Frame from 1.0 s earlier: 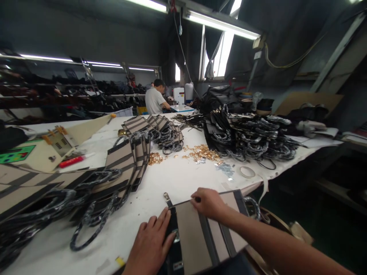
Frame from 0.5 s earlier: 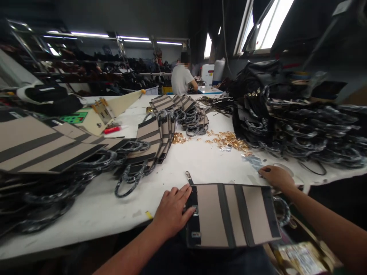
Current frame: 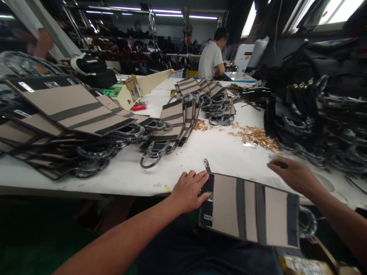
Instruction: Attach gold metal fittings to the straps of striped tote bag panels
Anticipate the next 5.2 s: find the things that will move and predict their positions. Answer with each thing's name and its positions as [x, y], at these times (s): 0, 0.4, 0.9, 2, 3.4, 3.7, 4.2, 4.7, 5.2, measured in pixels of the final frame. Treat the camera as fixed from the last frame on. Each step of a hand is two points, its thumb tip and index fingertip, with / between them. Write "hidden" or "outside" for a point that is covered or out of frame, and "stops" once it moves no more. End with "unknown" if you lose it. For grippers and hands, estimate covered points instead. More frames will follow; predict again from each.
striped tote bag panel: [249, 210] [249, 217] [248, 217] [253, 212] [254, 209] [252, 206] [253, 204] [250, 204] [250, 205]
metal hand tool: [279, 163] [219, 172] [217, 174] [219, 179] [219, 176] [240, 168] [231, 169] [224, 167] [221, 167]
small oblong metal plate: [270, 163] [209, 177] stops
left hand: [210, 194]/[209, 175] [210, 195]/[209, 175] [208, 193]/[209, 175] [206, 179]/[205, 171] [210, 178]/[205, 177] stops
right hand: [268, 167]/[269, 169] [211, 178]/[212, 180] [211, 179]/[210, 179] [216, 180]/[212, 181] [216, 177]/[212, 177] [242, 149]/[237, 151] [247, 148]/[244, 161] [215, 160]/[221, 174] [225, 151]/[226, 168]

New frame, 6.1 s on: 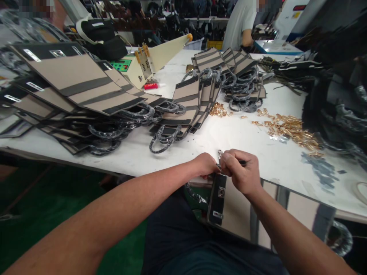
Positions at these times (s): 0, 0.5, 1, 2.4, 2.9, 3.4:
striped tote bag panel: [266, 214] [266, 211] [265, 212] hidden [126, 115] [85, 82]
small oblong metal plate: [222, 173] [222, 173] [222, 173] hidden [68, 6] [84, 53]
right hand: [222, 155]/[228, 173] [230, 154]/[234, 171] [232, 150]/[235, 169] unknown

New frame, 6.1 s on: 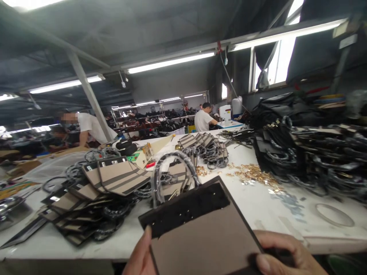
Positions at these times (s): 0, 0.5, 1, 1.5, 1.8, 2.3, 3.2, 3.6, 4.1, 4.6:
striped tote bag panel: [204, 244] [216, 246] [224, 247] [231, 265] [225, 260] [225, 261] [229, 272] [231, 271] [231, 270] [230, 268]
metal hand tool: hidden hidden outside [255, 251] [250, 237] [236, 222] [237, 229] [237, 231] hidden hidden

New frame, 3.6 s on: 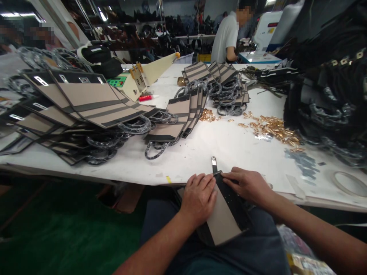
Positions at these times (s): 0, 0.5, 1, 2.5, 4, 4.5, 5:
striped tote bag panel: [219, 210] [220, 209] [219, 207] [220, 209] [221, 203] [222, 204] [220, 206]
metal hand tool: [234, 181] hidden hidden [281, 181] [271, 140] [270, 133] [262, 193]
small oblong metal plate: hidden hidden hidden [258, 178] [218, 175] stops
small square metal plate: hidden hidden hidden hidden [259, 135] [260, 136] [243, 189]
left hand: [216, 192]/[218, 180] [217, 195]/[217, 179] [214, 192]/[218, 178] [215, 195]/[217, 179] [212, 177]/[216, 176] [216, 178]/[218, 178] [217, 180]/[218, 178]
right hand: [226, 180]/[221, 177] [227, 185]/[220, 177] [225, 185]/[221, 181] [264, 179]/[262, 181] [263, 140]/[261, 139] [260, 138]/[263, 136] [244, 190]/[243, 188]

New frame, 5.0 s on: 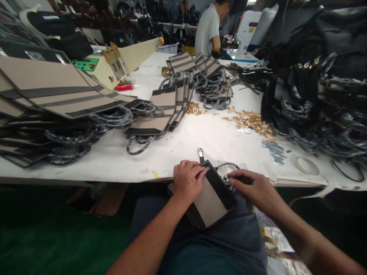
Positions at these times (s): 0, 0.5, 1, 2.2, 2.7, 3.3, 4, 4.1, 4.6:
metal hand tool: [245, 180] [230, 190] [233, 191] [226, 190] [227, 193] [227, 192] [244, 172] [236, 163] [220, 153]
small square metal plate: [229, 178] [216, 186] [218, 188] [217, 185] [215, 186] [214, 184] stops
right hand: [230, 178]/[229, 177] [218, 187]/[216, 185] [221, 187]/[220, 190] [220, 187]/[218, 185] [219, 190]/[215, 186] [219, 189]/[217, 183] [234, 159]/[235, 158] [231, 152]/[231, 151] [230, 128]/[230, 141]

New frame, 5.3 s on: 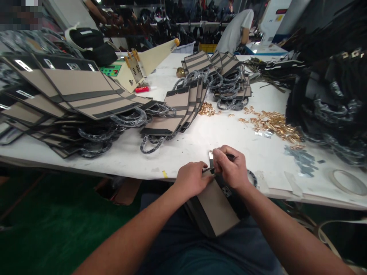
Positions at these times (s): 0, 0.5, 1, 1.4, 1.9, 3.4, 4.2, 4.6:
metal hand tool: [222, 162] [227, 159] [226, 160] [219, 166] [214, 164] [241, 188] [235, 181] [235, 179]
left hand: [211, 174]/[208, 171] [212, 175]/[205, 177] [212, 174]/[205, 176] [213, 175]/[204, 177] [210, 176]/[205, 178] [211, 175]/[209, 177] [217, 196]/[217, 183] [230, 231]/[227, 195]
right hand: [213, 149]/[218, 164] [216, 148]/[223, 162] [219, 150]/[226, 164] [206, 162]/[215, 175] [215, 151]/[223, 168] [233, 191]/[234, 183] [228, 192]/[230, 189] [226, 190]/[228, 186]

